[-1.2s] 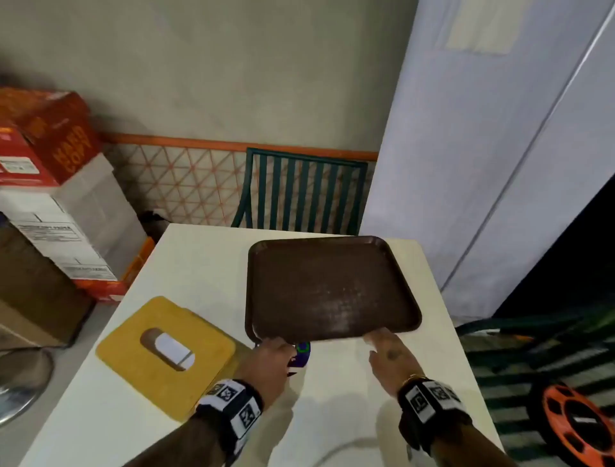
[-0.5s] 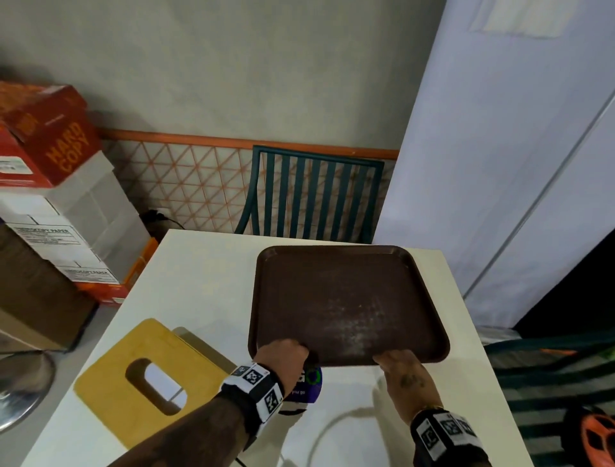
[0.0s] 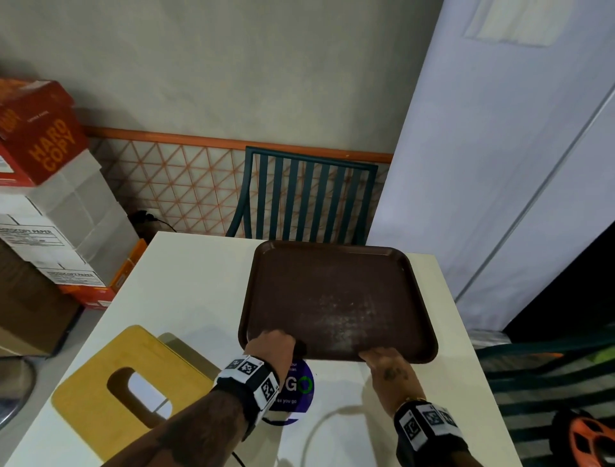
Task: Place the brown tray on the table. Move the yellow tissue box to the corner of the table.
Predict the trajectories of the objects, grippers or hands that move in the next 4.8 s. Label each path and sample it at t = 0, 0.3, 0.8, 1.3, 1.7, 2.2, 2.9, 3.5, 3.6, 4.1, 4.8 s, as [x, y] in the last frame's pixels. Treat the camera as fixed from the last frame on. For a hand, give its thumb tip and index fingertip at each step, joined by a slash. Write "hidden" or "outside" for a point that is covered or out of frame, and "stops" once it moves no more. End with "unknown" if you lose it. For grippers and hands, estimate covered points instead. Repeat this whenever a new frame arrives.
yellow tissue box: [136, 397] [136, 397] [136, 397] [136, 397] [154, 404] [161, 379] [151, 346] [180, 264] [183, 257] [191, 238] [190, 235]
left hand: [282, 355]/[286, 348] [281, 349]/[284, 347] [279, 352]/[282, 347] [277, 331]/[282, 326] [129, 429]/[154, 349] [84, 436]/[87, 360] [52, 378]/[55, 359] [113, 277]/[113, 257] [119, 271]/[119, 249] [136, 241]/[139, 229] [139, 238]/[137, 228]
right hand: [380, 395]/[362, 371] [378, 398]/[361, 372] [377, 400]/[358, 375] [343, 353]/[339, 347] [133, 459]/[175, 371] [143, 458]/[165, 343] [156, 400]/[191, 320] [186, 284]/[212, 246] [189, 275]/[212, 239] [196, 255]/[219, 221] [197, 253]/[219, 218]

